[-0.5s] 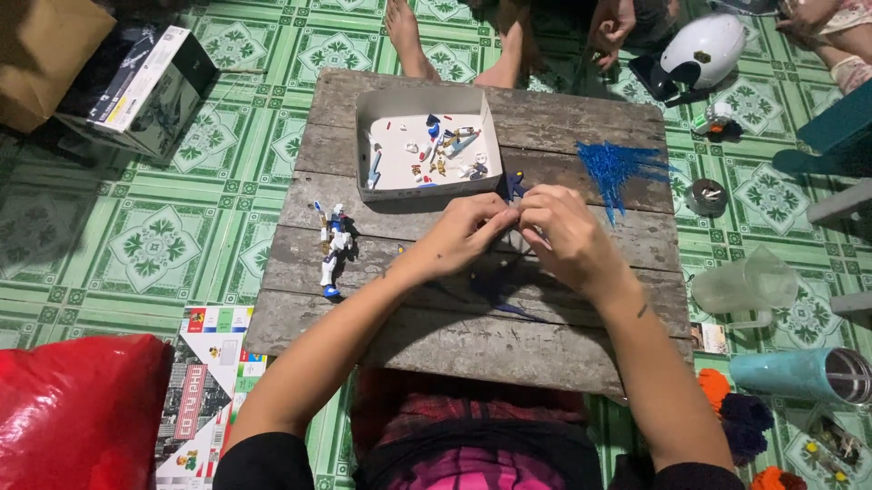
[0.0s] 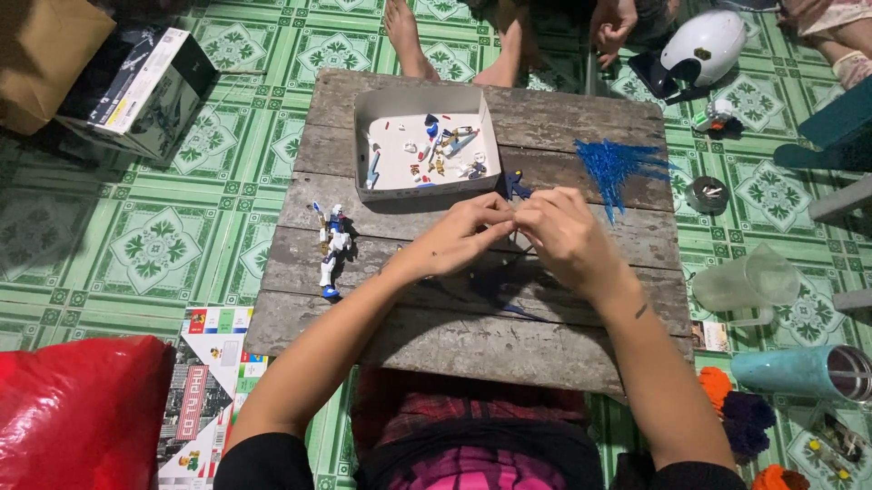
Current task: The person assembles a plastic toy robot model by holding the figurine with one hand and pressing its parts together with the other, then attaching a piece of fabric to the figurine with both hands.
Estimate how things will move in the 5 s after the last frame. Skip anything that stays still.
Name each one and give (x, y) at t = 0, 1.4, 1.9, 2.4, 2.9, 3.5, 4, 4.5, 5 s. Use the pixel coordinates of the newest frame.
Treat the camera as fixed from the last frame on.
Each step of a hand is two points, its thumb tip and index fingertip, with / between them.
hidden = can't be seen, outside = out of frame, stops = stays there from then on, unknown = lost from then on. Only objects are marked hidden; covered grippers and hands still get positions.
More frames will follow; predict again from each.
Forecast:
tiny blue-grey model part: hidden (538, 240) (538, 240) (538, 240) (538, 240) (538, 240) (536, 245) (534, 201) (536, 218)
left hand: (511, 221)/(520, 234) (507, 224)/(527, 195) (511, 229)/(528, 202) (508, 222)/(526, 201) (507, 210)/(523, 190) (504, 204)/(513, 183) (505, 205)/(510, 183) (511, 235)/(516, 216) (511, 223)/(515, 209)
right hand: (515, 220)/(510, 216) (534, 210)/(533, 201) (524, 219)/(516, 199) (522, 211)/(510, 194) (523, 212)/(521, 184) (537, 207)/(531, 175) (547, 241)/(543, 234) (541, 212)/(539, 202) (542, 208)/(540, 217)

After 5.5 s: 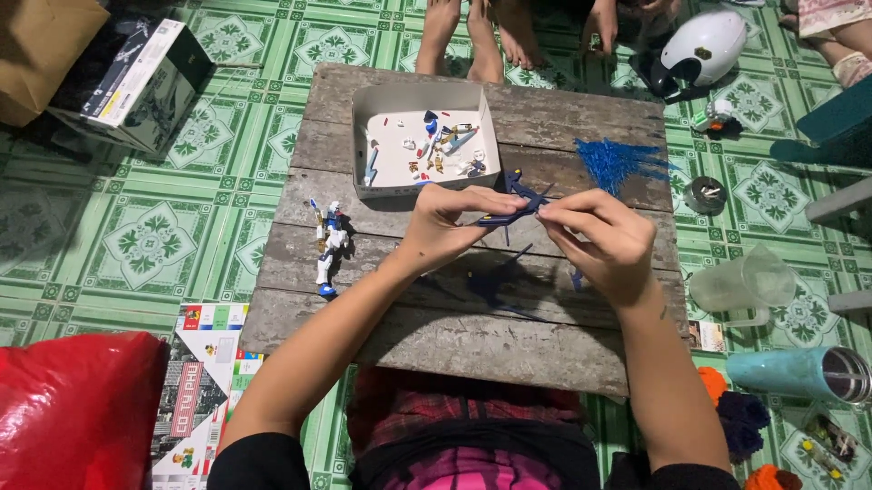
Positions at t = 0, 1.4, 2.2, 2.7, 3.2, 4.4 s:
left hand: (510, 221)/(516, 210) (506, 218)/(518, 208) (518, 224)/(522, 210) (514, 226)/(521, 214) (512, 233)/(519, 221) (498, 204)/(511, 180)
right hand: (549, 205)/(544, 212) (535, 209)/(530, 217) (528, 211)/(528, 223) (524, 218)/(525, 229) (525, 220)/(521, 232) (558, 203)/(550, 196)

